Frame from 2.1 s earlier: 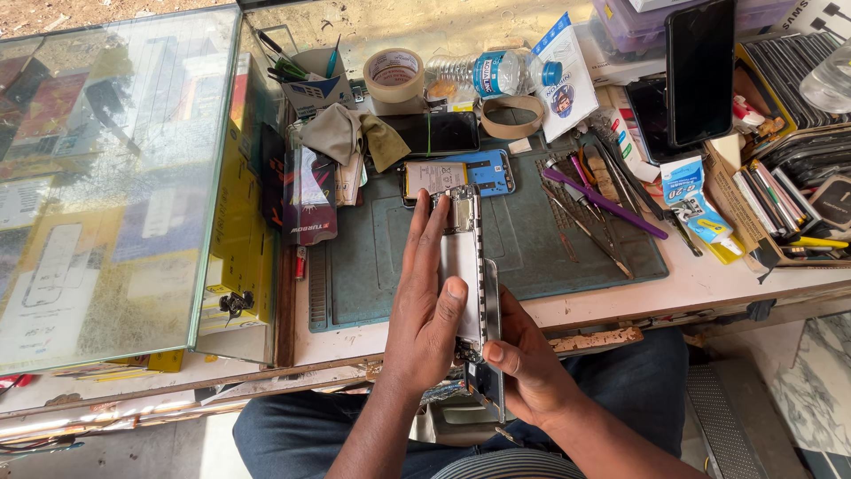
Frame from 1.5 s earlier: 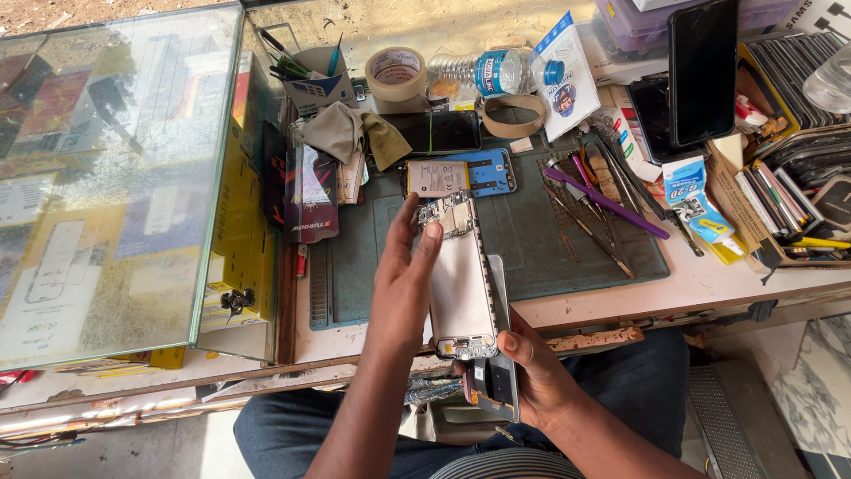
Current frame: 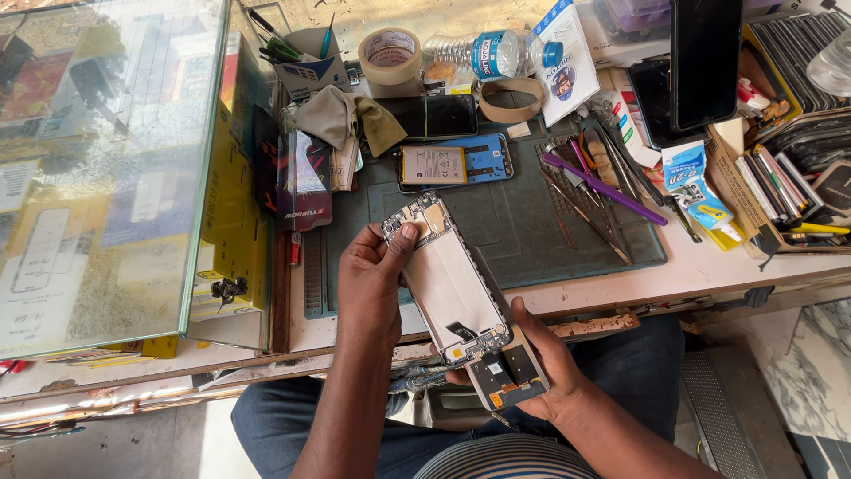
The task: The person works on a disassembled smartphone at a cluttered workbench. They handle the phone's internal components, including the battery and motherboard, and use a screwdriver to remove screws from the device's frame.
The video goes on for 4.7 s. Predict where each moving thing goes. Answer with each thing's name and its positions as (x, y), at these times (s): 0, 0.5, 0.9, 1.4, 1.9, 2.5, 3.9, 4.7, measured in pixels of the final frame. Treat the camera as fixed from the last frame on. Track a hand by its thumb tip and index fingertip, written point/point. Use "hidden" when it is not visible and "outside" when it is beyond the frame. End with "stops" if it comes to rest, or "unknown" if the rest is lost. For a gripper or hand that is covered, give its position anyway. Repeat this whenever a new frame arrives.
smartphone inner frame with motherboard: (447, 279) (449, 288) (444, 283) (430, 273) (426, 274) (432, 278) (445, 291) (447, 296)
phone display panel with flex cable: (499, 339) (495, 315) (482, 312) (469, 299) stops
left hand: (409, 229)/(409, 235) (418, 240)/(413, 245) (407, 236)/(406, 238) (399, 224)/(396, 228) (394, 225)/(390, 231) (402, 228)/(397, 230) (412, 236)/(409, 240) (417, 240)/(415, 240)
right hand: (522, 299)/(462, 307) (521, 284)/(462, 295) (511, 284)/(454, 300) (497, 339)/(483, 268) (480, 341)/(484, 262) (506, 301)/(460, 288) (508, 307)/(449, 320) (507, 308)/(447, 321)

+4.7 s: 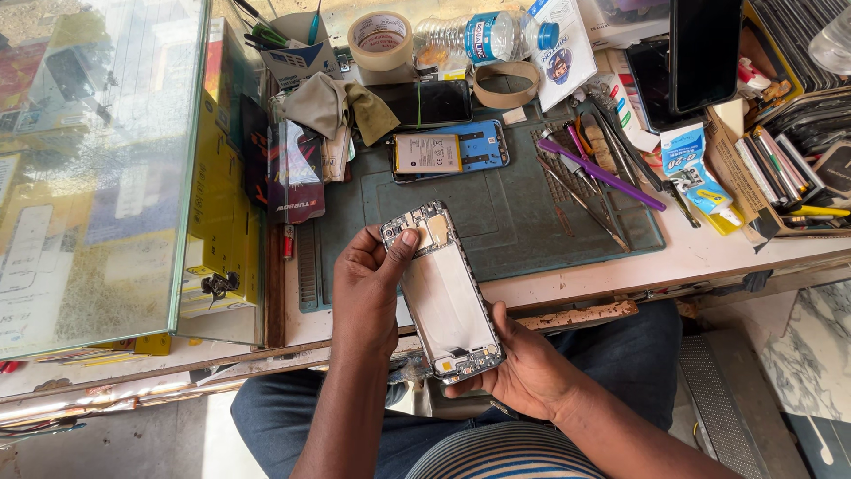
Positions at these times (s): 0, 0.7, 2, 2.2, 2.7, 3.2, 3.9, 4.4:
smartphone inner frame with motherboard: (443, 291) (441, 290) (439, 290) (438, 290) (436, 289) (440, 284) (437, 287) (433, 276)
left hand: (411, 235)/(409, 235) (409, 234)/(406, 236) (414, 236)/(407, 239) (413, 238)/(405, 239) (414, 236)/(405, 237) (419, 238)/(398, 218) (409, 240)/(388, 216) (386, 255)/(376, 242)
right hand: (503, 303)/(443, 317) (506, 303)/(438, 311) (498, 294)/(439, 311) (496, 294)/(435, 307) (496, 291)/(437, 303) (492, 304)/(449, 281) (487, 326)/(457, 290) (509, 305)/(493, 293)

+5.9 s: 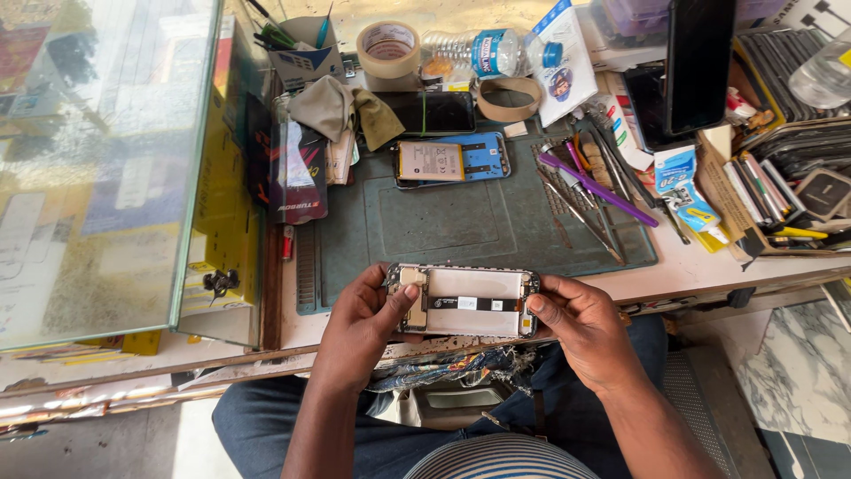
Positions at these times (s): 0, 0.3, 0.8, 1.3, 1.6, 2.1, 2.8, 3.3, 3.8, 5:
smartphone inner frame with motherboard: (461, 299) (462, 295) (463, 292) (465, 295) (461, 292) (467, 303) (469, 285) (492, 273) (492, 272) (463, 223)
left hand: (414, 286)/(416, 281) (418, 292)/(415, 285) (422, 289)/(418, 286) (426, 291)/(421, 289) (419, 284)/(417, 281) (417, 276)/(423, 273) (420, 264)/(427, 262) (431, 296)/(428, 239) (415, 279)/(417, 226) (427, 224)/(397, 216)
right hand: (536, 300)/(522, 286) (521, 300)/(518, 283) (524, 292)/(520, 285) (529, 290)/(529, 287) (527, 296)/(517, 276) (511, 315)/(497, 275) (501, 333)/(508, 250) (537, 328)/(524, 255) (532, 329)/(531, 245) (502, 255)/(493, 180)

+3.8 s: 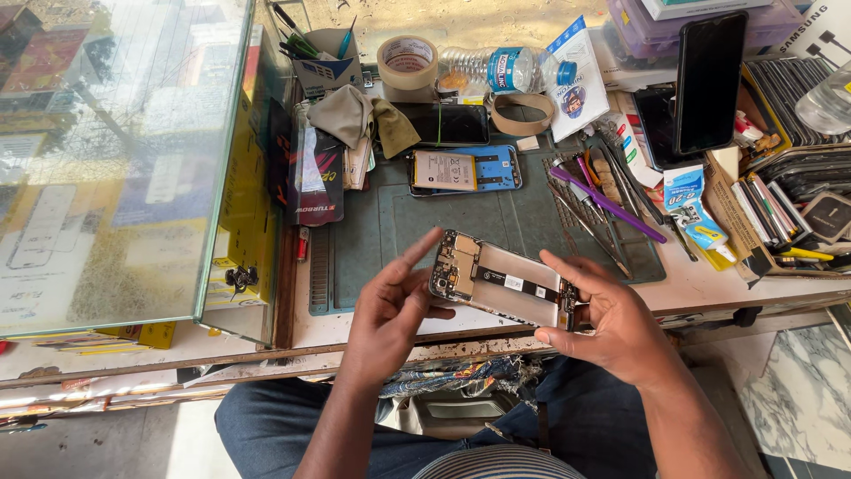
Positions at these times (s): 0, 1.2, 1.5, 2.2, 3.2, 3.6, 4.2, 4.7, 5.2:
smartphone inner frame with motherboard: (503, 281) (475, 232) (467, 225) (461, 246) (465, 239) (466, 240) (466, 243) (459, 246) (458, 244)
white phone battery with yellow edges: (444, 170) (444, 170) (444, 170) (444, 170) (444, 153) (505, 91) (554, 191) (474, 180) (465, 218)
left hand: (430, 284)/(433, 233) (440, 232)/(410, 223) (431, 230)/(405, 205) (427, 246)/(408, 223) (423, 238)/(415, 224) (425, 238)/(417, 226) (444, 256)/(438, 238) (472, 251)/(470, 232) (437, 263)/(449, 255)
right hand: (541, 338)/(542, 257) (513, 265)/(507, 192) (508, 253)/(498, 182) (508, 274)/(498, 218) (456, 164)/(455, 149) (526, 87)/(523, 86) (556, 210)/(550, 163) (467, 219)/(476, 145) (478, 265)/(447, 194)

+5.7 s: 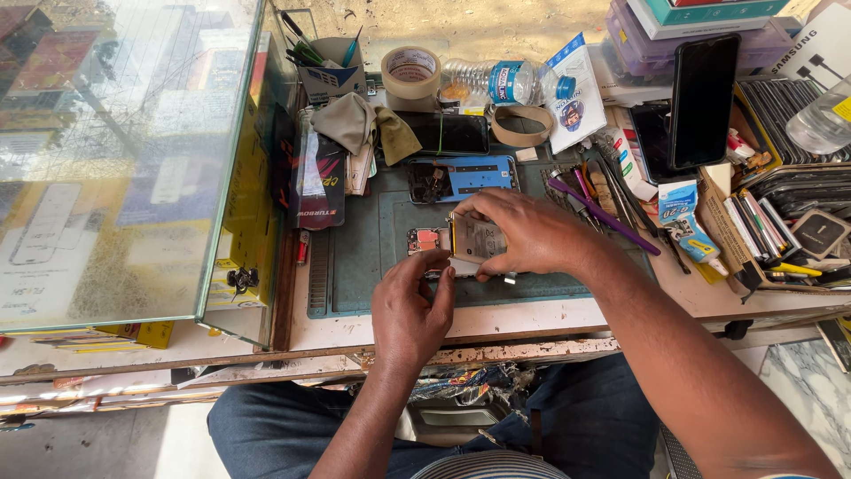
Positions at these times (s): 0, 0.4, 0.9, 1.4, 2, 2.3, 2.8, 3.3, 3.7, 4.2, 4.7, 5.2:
white phone battery with yellow edges: (480, 239) (480, 263) stops
small black speaker module: (436, 181) (436, 181) (436, 181) (436, 181) (436, 181) (436, 181) (436, 181) (436, 181) (436, 181) (440, 187) (511, 124) (558, 214)
left hand: (447, 273)/(444, 257) (444, 280)/(440, 269) (458, 293)/(446, 273) (449, 277)/(425, 249) (447, 278)/(423, 253) (448, 279)/(425, 252) (446, 277)/(427, 254) (445, 278)/(427, 253) (445, 279)/(435, 250) (446, 282)/(434, 253) (448, 289)/(433, 260) (480, 284)/(484, 213)
right hand: (482, 284)/(459, 211) (500, 230)/(486, 197) (465, 245)/(455, 226) (464, 254)/(461, 241) (466, 259)/(452, 250) (463, 260)/(450, 248) (466, 263)/(457, 255) (459, 250)/(450, 244) (464, 212)/(455, 209) (452, 197)/(442, 182) (516, 146)/(525, 135) (559, 224)/(565, 181)

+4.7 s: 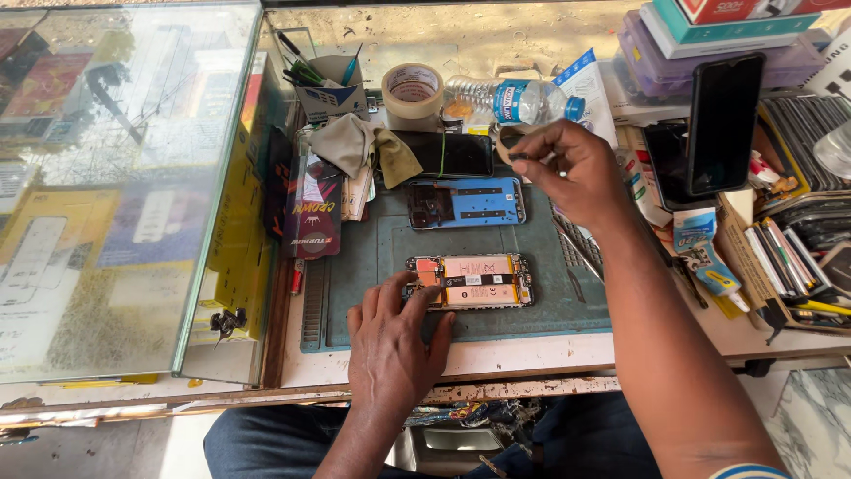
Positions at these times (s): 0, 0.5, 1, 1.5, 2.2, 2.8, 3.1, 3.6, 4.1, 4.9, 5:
smartphone inner frame with motherboard: (469, 282) (475, 283) (477, 298) (474, 295) (476, 298) (474, 297) (474, 299) (463, 293) stops
small black speaker module: (513, 144) (563, 240) (566, 258) (559, 266) (518, 252) (543, 255) (523, 283) (518, 285) (517, 284) (524, 291) (524, 291)
left hand: (447, 319)/(431, 288) (480, 313)/(485, 240) (474, 330)/(479, 266) (477, 327)/(471, 270) (474, 327)/(475, 276) (474, 327)/(472, 275) (478, 330)/(473, 277) (519, 349)/(508, 267) (520, 341)/(507, 265) (526, 331)/(517, 266) (524, 332)/(515, 269)
right hand: (518, 166)/(528, 155) (564, 251)/(571, 203) (563, 264)/(573, 248) (561, 286)/(569, 261) (536, 266)/(514, 223) (548, 284)/(548, 267) (537, 310)/(538, 291) (526, 319)/(528, 300) (534, 315)/(525, 301) (539, 294)/(531, 273) (534, 289)/(524, 264)

